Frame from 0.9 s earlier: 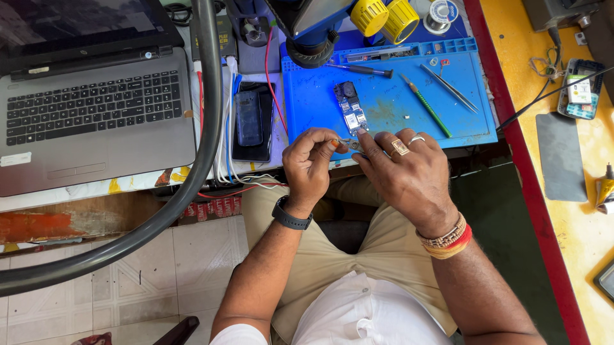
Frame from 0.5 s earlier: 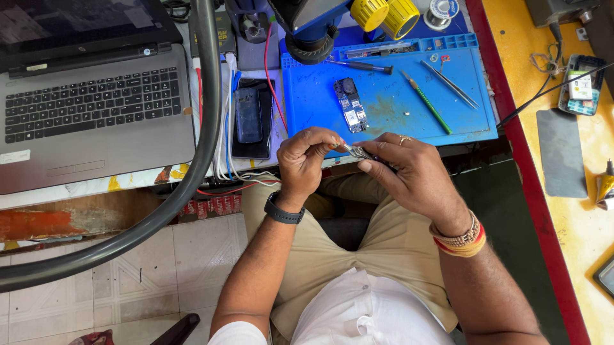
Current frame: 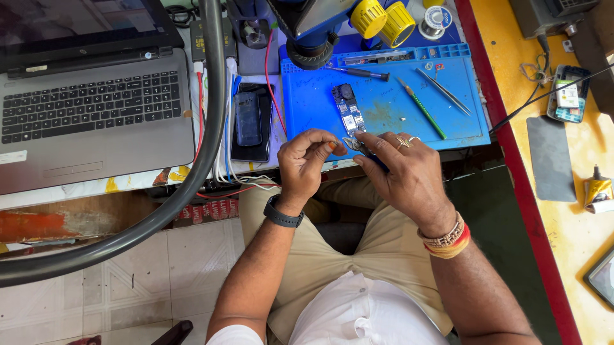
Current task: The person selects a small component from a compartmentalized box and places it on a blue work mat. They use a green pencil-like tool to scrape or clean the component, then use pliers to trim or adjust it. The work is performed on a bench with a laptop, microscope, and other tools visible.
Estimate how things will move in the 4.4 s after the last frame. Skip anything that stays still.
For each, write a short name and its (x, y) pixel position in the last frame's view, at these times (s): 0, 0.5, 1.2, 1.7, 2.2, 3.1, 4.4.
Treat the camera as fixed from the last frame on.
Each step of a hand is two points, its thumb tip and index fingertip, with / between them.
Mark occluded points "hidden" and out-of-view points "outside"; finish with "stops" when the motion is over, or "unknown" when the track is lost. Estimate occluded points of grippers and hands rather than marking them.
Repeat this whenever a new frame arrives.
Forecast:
blue-handled cutting pliers: (368, 153) (361, 149) (390, 109) (375, 105) (382, 105) (394, 106) (394, 106)
tiny metal component: (343, 143) hidden hidden hidden hidden (334, 147) (334, 156)
left hand: (332, 142)/(334, 142) (329, 142)/(334, 142) (314, 128)/(316, 127) unknown
right hand: (355, 160)/(357, 135) (355, 157)/(358, 137) (382, 121)/(400, 111) (366, 112)/(377, 89) (373, 102)/(382, 80) (339, 148)/(343, 141) (343, 156)/(345, 153)

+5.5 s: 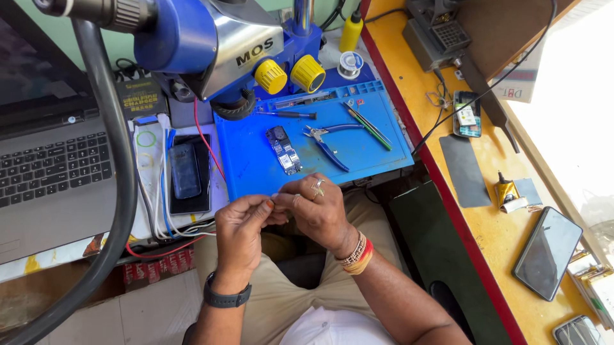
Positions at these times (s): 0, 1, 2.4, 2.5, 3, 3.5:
blue-handled cutting pliers: (326, 141) (326, 141) (327, 132) (334, 131) (351, 210) (330, 259)
tiny metal component: (272, 198) (285, 192) (262, 166) (263, 166) (264, 179) (289, 206)
left hand: (268, 202)/(273, 200) (280, 196)/(279, 191) (256, 165)/(259, 164) (257, 164)/(260, 164) (258, 177)/(263, 179) (282, 205)/(286, 206)
right hand: (285, 202)/(277, 196) (289, 191)/(293, 191) (326, 139)/(338, 137) (334, 137)/(344, 135) (325, 201)/(336, 194) (325, 260)/(325, 248)

